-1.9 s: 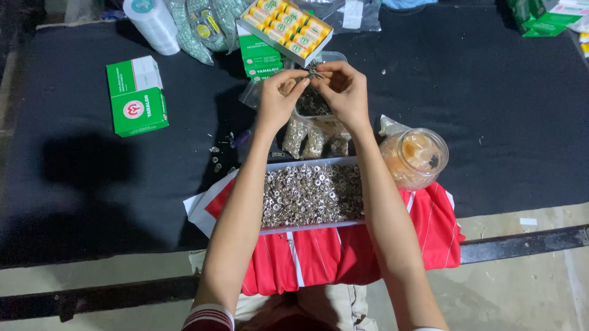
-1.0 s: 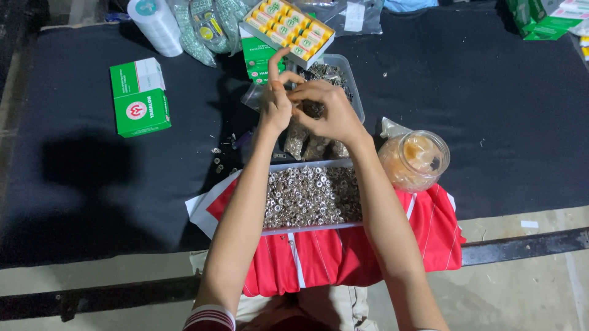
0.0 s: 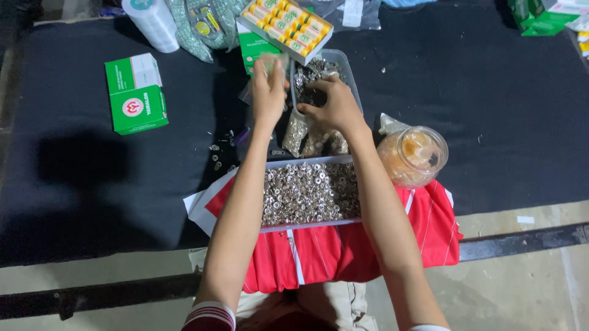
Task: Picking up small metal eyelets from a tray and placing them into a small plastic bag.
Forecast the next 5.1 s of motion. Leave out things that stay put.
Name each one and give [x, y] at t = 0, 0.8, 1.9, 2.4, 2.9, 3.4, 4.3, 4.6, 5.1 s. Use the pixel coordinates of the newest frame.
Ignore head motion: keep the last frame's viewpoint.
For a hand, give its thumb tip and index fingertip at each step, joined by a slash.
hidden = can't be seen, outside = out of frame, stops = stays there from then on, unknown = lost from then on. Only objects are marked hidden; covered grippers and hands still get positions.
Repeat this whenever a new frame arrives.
small clear plastic bag: [272, 66] [290, 76] [294, 85] [296, 85] [297, 87] [297, 85] [275, 74] [281, 78] [282, 76]
left hand: [278, 63]/[276, 66] [302, 81]/[288, 66] [306, 92]/[300, 78] [303, 93]/[299, 76] [304, 93]/[301, 77] [304, 91]/[303, 74] [280, 60]/[279, 60] [283, 70]/[262, 62] [283, 61]/[284, 60]
right hand: [297, 107]/[308, 85] [321, 81]/[318, 71] [315, 83]/[315, 70] [312, 85]/[310, 74] [319, 79]/[311, 66] [322, 81]/[310, 61] [306, 97]/[314, 85] [306, 101]/[309, 86] [329, 75]/[325, 68]

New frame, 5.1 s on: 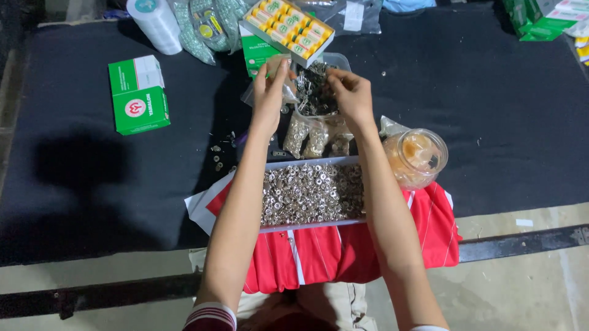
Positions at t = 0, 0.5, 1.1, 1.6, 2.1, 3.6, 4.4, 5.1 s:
small clear plastic bag: [283, 78] [289, 77] [297, 86] [298, 84] [296, 84] [294, 82] [291, 83] [289, 82]
bunch of small metal pieces: [320, 71] [321, 74] [317, 70] [313, 70] [308, 77] hidden hidden hidden
left hand: [284, 63]/[286, 62] [284, 64]/[295, 51] [309, 91]/[304, 64] [307, 92]/[303, 64] [309, 89]/[301, 62] [306, 83]/[304, 72] [310, 77]/[312, 70] [308, 73]/[307, 69]
right hand: [330, 77]/[326, 70] [327, 81]/[321, 65] [317, 75]/[318, 62] [315, 77]/[314, 57] [316, 81]/[306, 62] [330, 69]/[326, 65] [323, 70]/[316, 68] [317, 75]/[314, 71]

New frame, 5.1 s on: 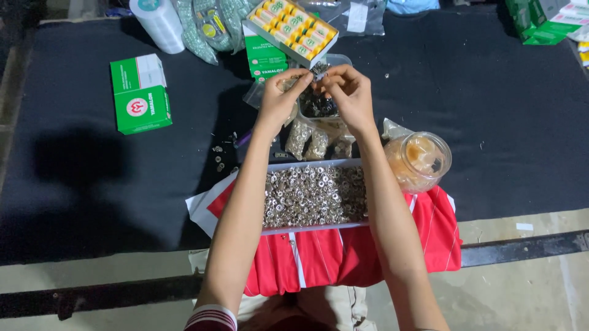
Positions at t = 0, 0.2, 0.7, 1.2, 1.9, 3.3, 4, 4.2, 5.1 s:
small clear plastic bag: [293, 84] [290, 85] [278, 101] [278, 104] hidden hidden hidden hidden hidden
small clear plastic bag: hidden hidden hidden hidden hidden [282, 83] [299, 85] [298, 87] [293, 85]
left hand: [312, 75]/[311, 70] [309, 76]/[311, 74] [271, 60]/[282, 68] [255, 60]/[269, 74] [272, 66]/[270, 59] [299, 84]/[280, 77] [312, 96]/[305, 79] [313, 95]/[304, 77] [306, 85]/[297, 74]
right hand: [321, 77]/[318, 73] [320, 79]/[320, 62] [321, 80]/[317, 78] [326, 76]/[323, 73] [311, 105]/[308, 96] [307, 108]/[314, 88] [322, 85]/[318, 79] [324, 87]/[315, 78] [319, 93]/[315, 77]

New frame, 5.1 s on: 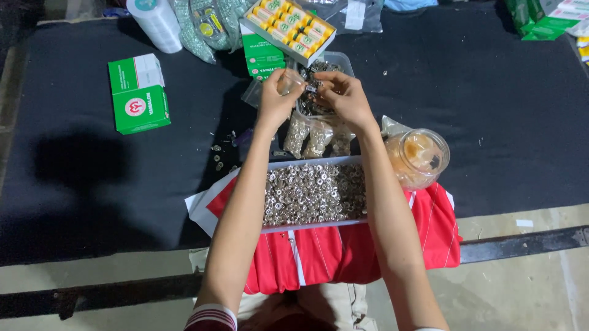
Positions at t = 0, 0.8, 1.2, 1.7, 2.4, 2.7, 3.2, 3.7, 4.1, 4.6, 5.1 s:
small clear plastic bag: [291, 83] [291, 83] [293, 80] [290, 78] [291, 79] [294, 81] [267, 75] [243, 78] [307, 84] [307, 83] [295, 81]
left hand: [304, 83]/[295, 72] [307, 85]/[296, 73] [309, 82]/[304, 68] [309, 82]/[300, 67] [309, 82]/[302, 66] [310, 89]/[306, 71] [279, 70]/[274, 70] [252, 75]/[243, 73] [320, 86]/[310, 77] [318, 82]/[307, 75] [304, 81]/[300, 70]
right hand: [318, 91]/[314, 75] [314, 91]/[316, 74] [315, 91]/[315, 75] [312, 90]/[309, 78] [311, 90]/[311, 75] [311, 84]/[311, 77] [321, 69]/[330, 47] [311, 95]/[313, 88] [303, 107]/[315, 89] [315, 101]/[316, 95] [323, 80]/[323, 75]

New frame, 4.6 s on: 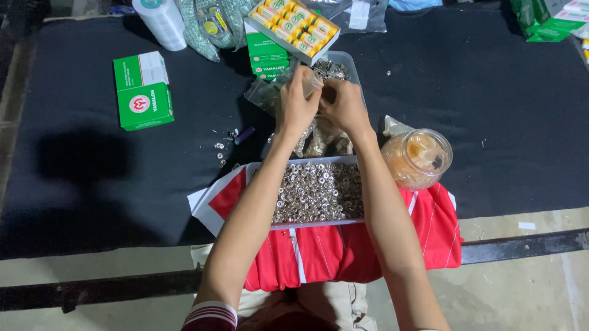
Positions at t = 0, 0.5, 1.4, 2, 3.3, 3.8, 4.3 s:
small clear plastic bag: [310, 82] [299, 80] [301, 83] [298, 83] [289, 82] [280, 74] [274, 76]
left hand: [321, 81]/[311, 75] [308, 80]/[304, 69] [320, 81]/[313, 74] [313, 78]/[313, 75] [299, 73]/[297, 75] [292, 71]/[282, 70] [287, 67]/[267, 69]
right hand: [318, 101]/[319, 94] [327, 80]/[326, 74] [329, 74]/[328, 66] [325, 74]/[328, 68] [320, 90]/[315, 83] [311, 106]/[319, 89] [320, 90]/[319, 84]

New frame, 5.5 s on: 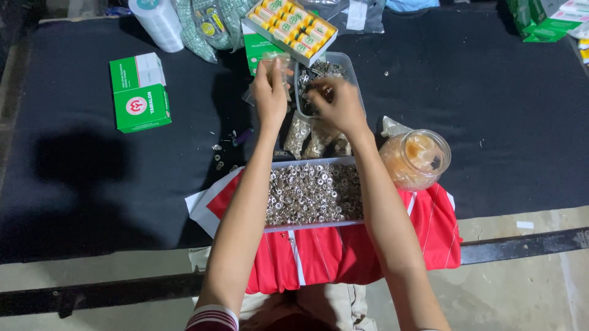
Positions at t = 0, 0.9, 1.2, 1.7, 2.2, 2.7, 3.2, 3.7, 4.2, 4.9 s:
small clear plastic bag: [276, 68] [290, 81] [298, 87] [302, 87] [298, 85] [298, 85] [299, 84] [296, 85] [289, 79] [292, 79]
left hand: [277, 63]/[281, 66] [303, 79]/[292, 75] [311, 92]/[300, 79] [313, 90]/[305, 82] [310, 88]/[301, 77] [306, 88]/[301, 77] [308, 88]/[301, 78] [303, 87]/[303, 77] [302, 76]/[300, 69] [307, 76]/[302, 69]
right hand: [308, 94]/[309, 85] [319, 83]/[321, 76] [327, 71]/[330, 66] [329, 69]/[329, 66] [317, 82]/[322, 65] [316, 78]/[322, 61] [317, 79]/[314, 72] [309, 81]/[312, 65] [313, 80]/[311, 82] [316, 73]/[313, 72]

